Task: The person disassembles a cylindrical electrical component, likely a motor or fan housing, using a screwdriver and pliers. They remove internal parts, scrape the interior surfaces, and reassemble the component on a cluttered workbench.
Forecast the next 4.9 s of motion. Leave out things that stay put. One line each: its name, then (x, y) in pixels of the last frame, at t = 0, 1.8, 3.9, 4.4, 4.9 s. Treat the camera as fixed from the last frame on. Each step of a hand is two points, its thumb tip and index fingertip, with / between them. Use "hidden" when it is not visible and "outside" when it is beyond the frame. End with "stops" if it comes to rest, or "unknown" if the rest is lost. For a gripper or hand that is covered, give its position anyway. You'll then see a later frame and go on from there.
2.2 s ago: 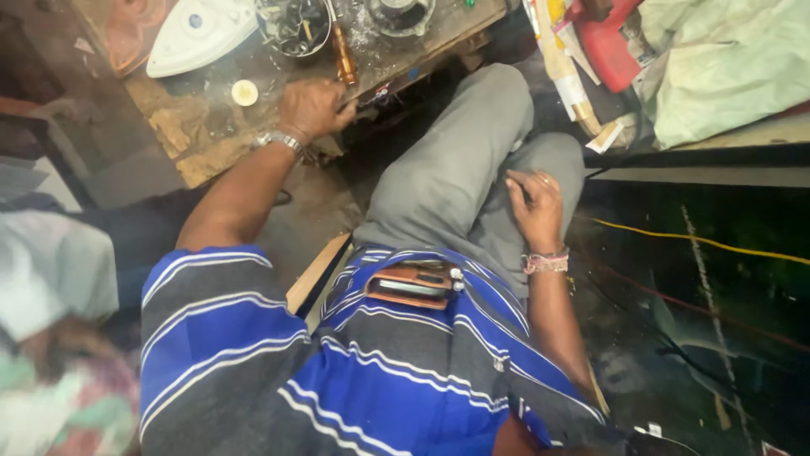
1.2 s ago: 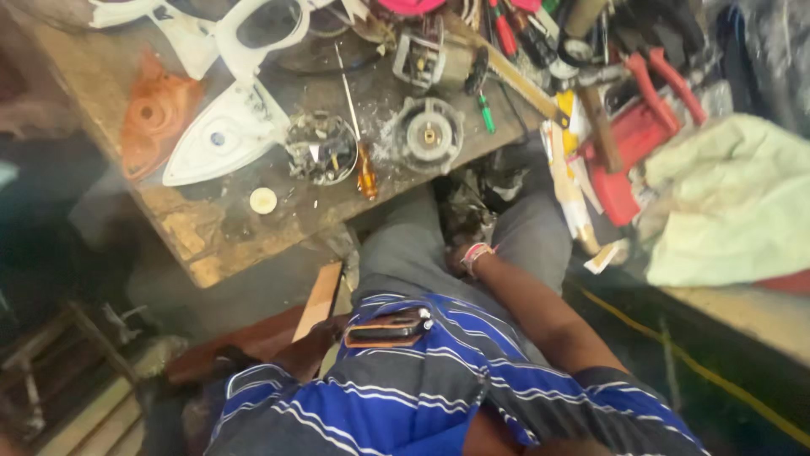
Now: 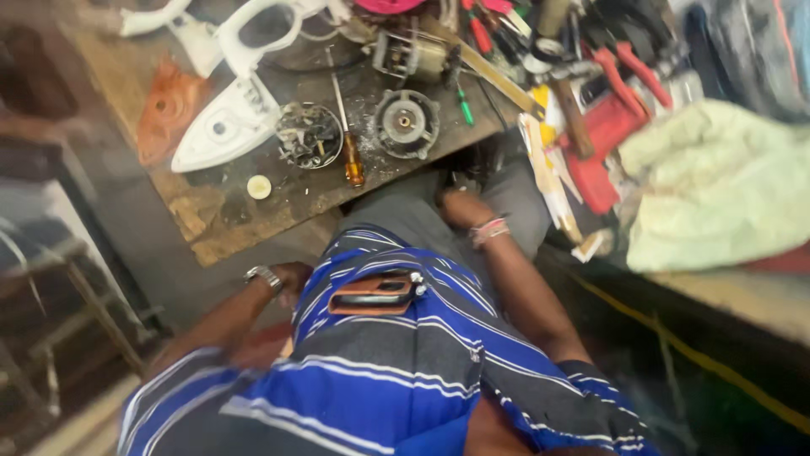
tiny thin metal pin: hidden hidden hidden (436, 63) (427, 77)
left hand: (316, 280)/(314, 280) (362, 182)/(348, 185) (445, 70)/(449, 64) (428, 63)/(425, 65) (412, 65)/(408, 76)

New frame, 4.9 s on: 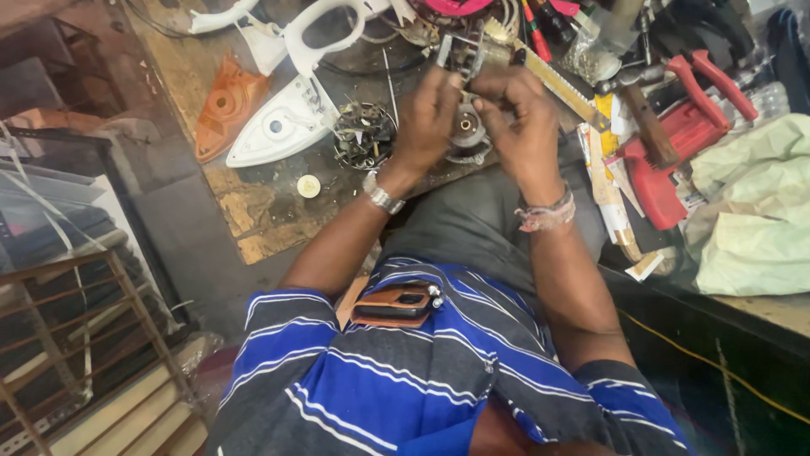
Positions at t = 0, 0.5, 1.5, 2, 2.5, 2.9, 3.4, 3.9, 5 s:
tiny thin metal pin: (468, 92) (468, 96) (468, 103) (469, 104) (484, 92) (482, 91) (481, 79) (479, 83) hidden
left hand: (453, 80)/(450, 90) (441, 88)/(441, 103) (462, 91)/(456, 109) (430, 80)/(437, 91) (401, 59)/(423, 64) (476, 93)/(479, 92) (477, 76)/(476, 79) (478, 68)/(478, 91) (468, 63)/(465, 98)
right hand: (474, 103)/(481, 85) (514, 84)/(498, 60) (473, 109)/(472, 98) (475, 112)/(477, 104) (490, 97)/(494, 85) (486, 98)/(490, 88) (484, 87)/(486, 84) (481, 94)/(488, 85) (474, 94)/(479, 88)

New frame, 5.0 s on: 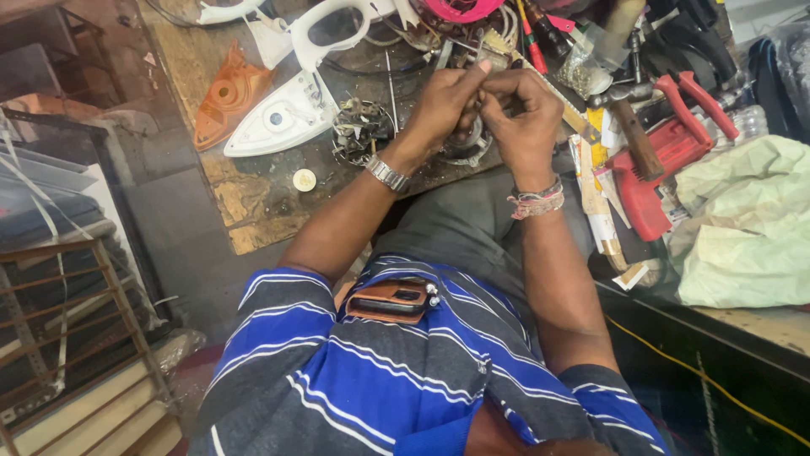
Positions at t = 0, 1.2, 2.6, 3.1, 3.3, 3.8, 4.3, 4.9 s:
left hand: (483, 63)/(477, 98) (446, 129)/(458, 121) (453, 140)/(465, 125) (457, 136)/(462, 123) (454, 136)/(460, 124) (455, 136)/(460, 123) (453, 137)/(461, 123) (453, 133)/(454, 116)
right hand: (488, 94)/(493, 88) (480, 128)/(486, 124) stops

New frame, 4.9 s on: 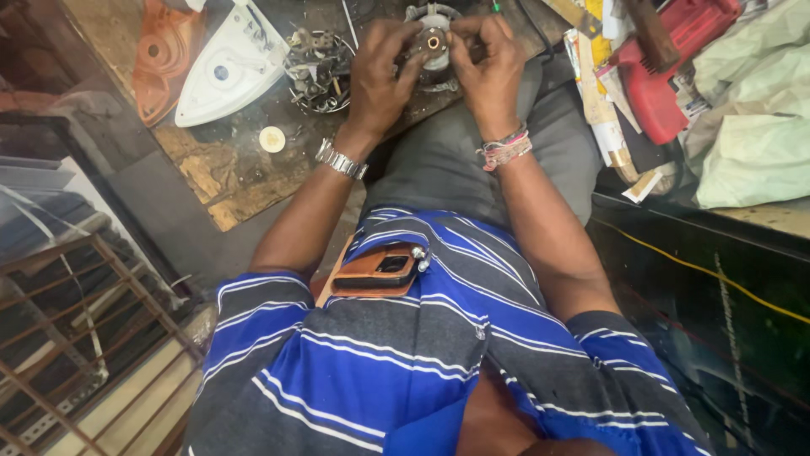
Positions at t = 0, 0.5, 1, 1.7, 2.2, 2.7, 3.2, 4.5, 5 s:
round grey metal motor housing: (433, 46) (433, 46) (433, 46) (433, 46) (433, 46) (433, 46) (433, 46) outside (451, 28)
tiny thin metal pin: hidden hidden hidden hidden hidden hidden (441, 40) (494, 12) hidden
left hand: (423, 55)/(420, 32) (417, 59)/(426, 41) (426, 50)/(422, 37) (431, 51)/(429, 38) (404, 33)/(398, 28) (396, 39)/(389, 8) (438, 54)/(432, 6) (480, 12)/outside (450, 70)/(424, 0)
right hand: (453, 36)/(461, 31) (452, 37)/(458, 32) (453, 35)/(460, 28) (454, 34)/(461, 27) (496, 30)/(503, 23) (492, 45)/(492, 27) (446, 49)/(449, 37) (498, 21)/(514, 12) (483, 61)/(486, 53)

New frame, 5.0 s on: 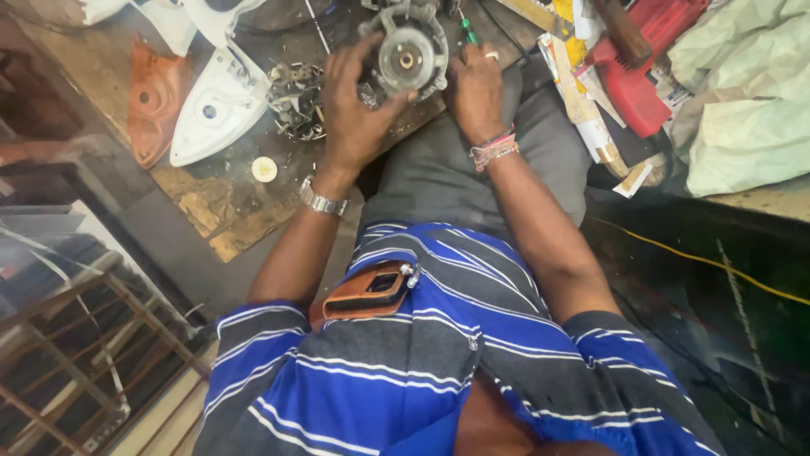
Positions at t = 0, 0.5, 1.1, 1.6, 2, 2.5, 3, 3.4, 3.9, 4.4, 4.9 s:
round grey metal motor housing: (406, 56) (388, 53) (399, 17) (399, 15) (400, 12) (389, 9) (394, 14) (385, 61) (386, 98) stops
small green-handled screwdriver: (468, 30) (480, 35) (454, 55) (433, 26) (442, 31) (453, 37) (428, 30) hidden hidden hidden hidden
left hand: (414, 92)/(379, 34) (400, 88)/(359, 34) (413, 37)/outside (410, 40)/outside (402, 39)/outside (403, 25)/outside (408, 45)/outside (409, 89)/(377, 33) (414, 114)/(395, 52) (409, 100)/(395, 58) (407, 111)/(395, 58)
right hand: (452, 78)/(453, 70) (482, 46)/(495, 34) (450, 58)/(461, 43) (414, 54)/(422, 28) (404, 56)/(409, 25) (434, 47)/(454, 24) (410, 59)/(413, 32) (399, 84)/(410, 58) (406, 106)/(382, 77) (388, 88)/(381, 65) (391, 98)/(381, 77)

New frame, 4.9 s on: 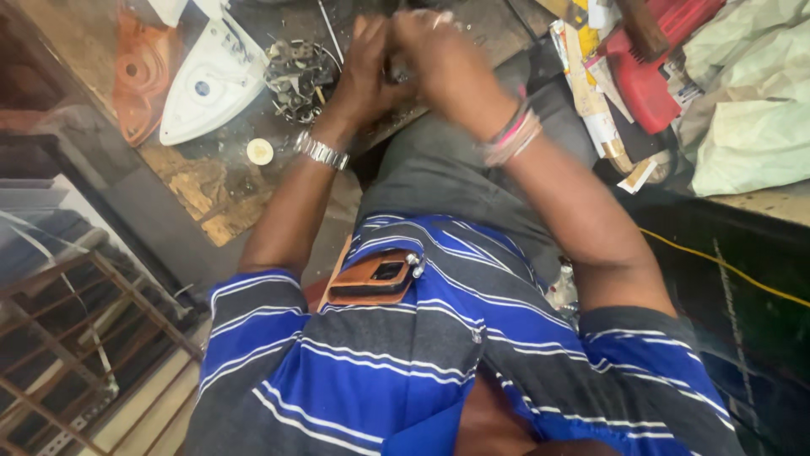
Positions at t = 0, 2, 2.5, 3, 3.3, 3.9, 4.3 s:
round grey metal motor housing: (397, 66) (424, 40) (429, 46) (426, 46) (428, 49) stops
small green-handled screwdriver: hidden (526, 18) hidden hidden hidden (500, 14) (500, 14)
left hand: (420, 80)/(411, 19) (434, 72)/(404, 9) (437, 77)/(411, 18) (435, 78)/(409, 17) (438, 79)/(411, 19) (451, 80)/(430, 14) (452, 79)/(429, 11)
right hand: (405, 64)/(396, 40) (518, 22)/(535, 14) unknown

